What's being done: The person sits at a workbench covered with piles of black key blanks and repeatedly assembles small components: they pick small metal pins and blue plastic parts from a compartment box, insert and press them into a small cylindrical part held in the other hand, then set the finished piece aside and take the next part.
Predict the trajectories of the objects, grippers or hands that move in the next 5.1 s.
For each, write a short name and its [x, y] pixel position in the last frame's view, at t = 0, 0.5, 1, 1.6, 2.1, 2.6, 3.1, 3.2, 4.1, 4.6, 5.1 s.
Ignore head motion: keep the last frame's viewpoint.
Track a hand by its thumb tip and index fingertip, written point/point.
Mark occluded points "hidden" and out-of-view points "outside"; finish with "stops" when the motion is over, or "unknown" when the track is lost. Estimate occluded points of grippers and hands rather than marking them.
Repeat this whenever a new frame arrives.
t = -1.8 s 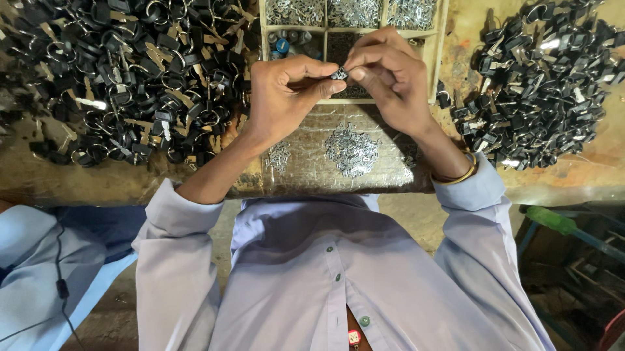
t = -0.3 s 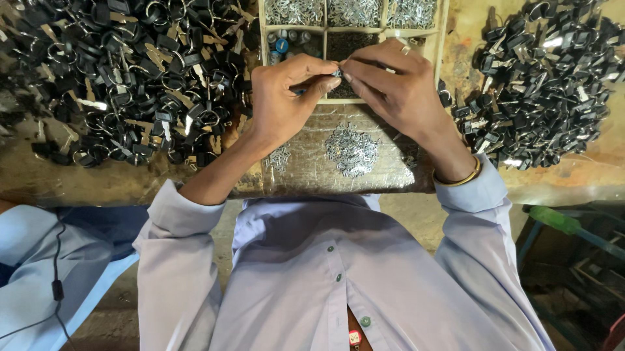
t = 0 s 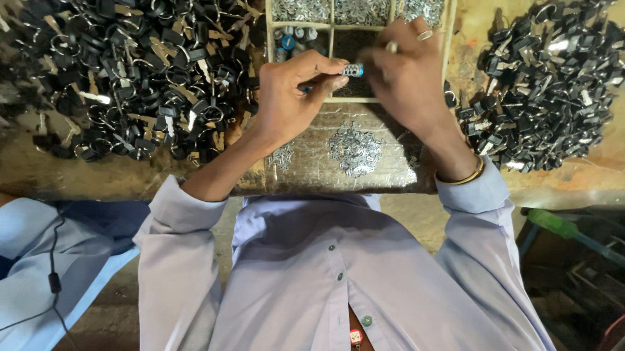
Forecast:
metal lock cylinder with blue cap: [353, 70] [350, 70] [348, 71] [351, 72] [349, 72] [331, 172] [314, 196] [312, 194] [310, 187] [302, 188] [291, 183]
left hand: [340, 78]/[341, 67] [338, 77]/[338, 68] [341, 79]/[338, 70] [340, 81]/[339, 73] [340, 78]/[336, 71] [323, 178]/[318, 171] [310, 204]/[304, 198] [308, 202]/[302, 192] [306, 196]/[302, 185] [294, 196]/[294, 187] [289, 192]/[282, 184]
right hand: [366, 68]/[361, 57] [363, 60]/[365, 57] [358, 68]/[356, 58] [361, 69]/[359, 61] [422, 93]/[426, 77] [405, 149]/[418, 136] [383, 184]/[406, 160] [379, 191]/[402, 161] [326, 192]/[327, 187] [317, 190]/[306, 177] [323, 203]/[320, 192]

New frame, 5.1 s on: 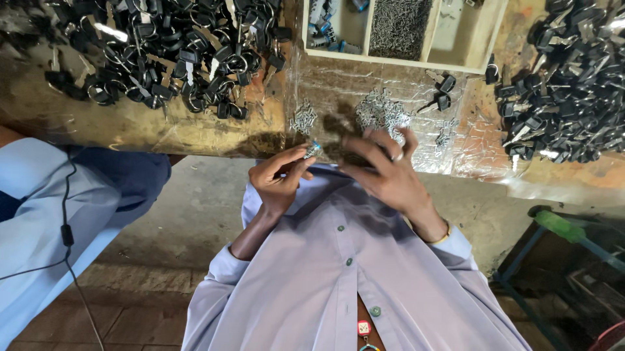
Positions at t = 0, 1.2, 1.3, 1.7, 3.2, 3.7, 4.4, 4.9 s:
metal lock cylinder with blue cap: [312, 149] [304, 151] [308, 151] [335, 155] [343, 157] stops
left hand: [309, 159]/[303, 149] [302, 160]/[296, 152] [305, 160]/[300, 151] [328, 164]/[326, 153] [335, 168]/[334, 156] stops
right hand: [345, 173]/[343, 161] [321, 129]/[327, 108] [331, 151]/[337, 126] [367, 172]/[366, 165] [357, 177]/[362, 168] [353, 169]/[372, 156] [362, 174]/[374, 155] [369, 171]/[372, 167]

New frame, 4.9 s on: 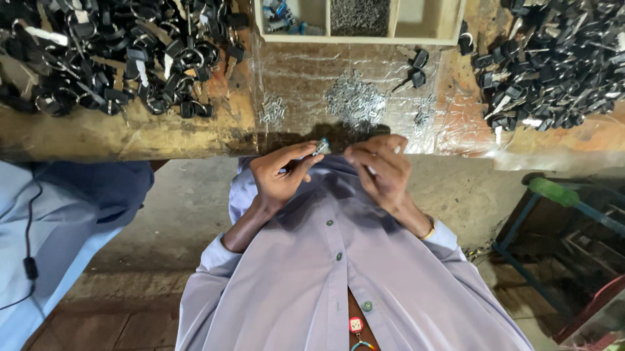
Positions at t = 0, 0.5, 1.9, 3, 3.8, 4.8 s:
pair of black-headed keys on a ring: [417, 69] [417, 69] [417, 69] [417, 69] [418, 69] [353, 149]
left hand: [315, 159]/[312, 147] [312, 157]/[313, 148] [313, 155]/[308, 143] [320, 159]/[321, 151] [320, 148]/[322, 137] [317, 152]/[315, 141]
right hand: [346, 158]/[347, 153] [326, 156]/[332, 148] [379, 174]/[368, 158] [334, 163]/[335, 136] [423, 96]/[418, 79] [343, 153]/[341, 140]

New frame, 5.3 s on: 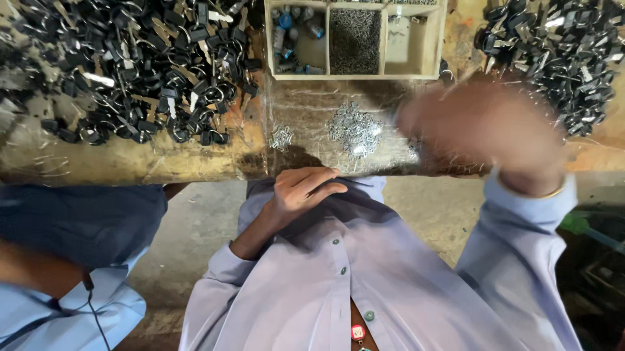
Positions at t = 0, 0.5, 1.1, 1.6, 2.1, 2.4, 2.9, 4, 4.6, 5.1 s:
pair of black-headed keys on a ring: [445, 73] [445, 73] [469, 93] [407, 93] [396, 93] stops
metal lock cylinder with blue cap: hidden hidden hidden hidden [301, 32] [332, 39] [349, 21] [346, 28] stops
left hand: [343, 189]/[332, 174] [332, 176]/[329, 166] [298, 51]/[280, 29] [290, 48]/[291, 25] [301, 42]/[302, 27] [327, 40]/[338, 18] [341, 32]/[344, 7] [347, 38]/[341, 17] [345, 43]/[341, 21] [343, 42]/[342, 19]
right hand: [421, 135]/[409, 125] [469, 29]/[478, 13] [474, 102]/[478, 91] [422, 97]/[422, 87] [381, 46]/[385, 36] [362, 43]/[365, 33] [368, 14]/[371, 10] [358, 22]/[354, 15] [360, 22]/[357, 13] [361, 27]/[360, 15]

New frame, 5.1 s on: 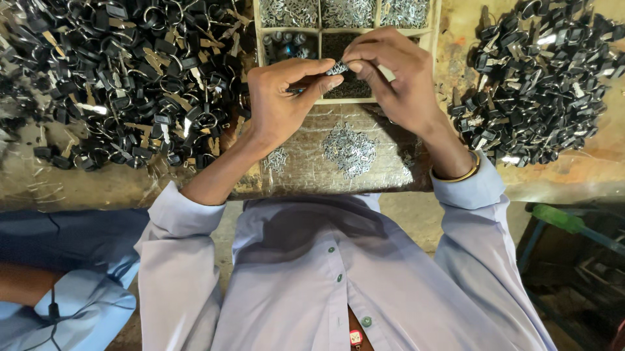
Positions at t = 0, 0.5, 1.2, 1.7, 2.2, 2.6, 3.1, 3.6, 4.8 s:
right hand: [351, 64]/[349, 55] [350, 70]/[345, 62] [344, 76]/[338, 70] [345, 75]/[338, 69] [345, 77]/[339, 67] [358, 68]/[361, 62] [340, 75]/[337, 67] [351, 71]/[357, 65] [352, 57]/[356, 53]

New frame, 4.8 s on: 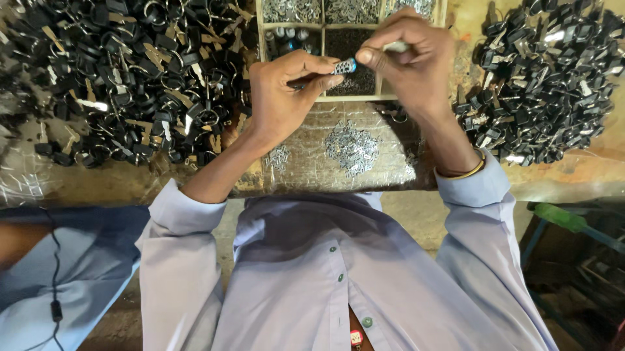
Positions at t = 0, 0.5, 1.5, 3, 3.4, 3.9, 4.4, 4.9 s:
metal lock cylinder with blue cap: [344, 67] [337, 70] [344, 69] [365, 45] [413, 111] [352, 211] [320, 197] [323, 193]
left hand: [336, 77]/[332, 66] [336, 77]/[332, 65] [335, 79]/[333, 69] outside [315, 350]/[304, 346] [345, 216]/[344, 203] [317, 203]/[314, 191] [319, 201]/[316, 189]
right hand: [357, 53]/[361, 49] [345, 65]/[341, 57] [355, 64]/[352, 57] [374, 61]/[375, 40] [416, 122]/[422, 110] [365, 219]/[364, 203] [379, 194]/[404, 166] [374, 214]/[375, 209]

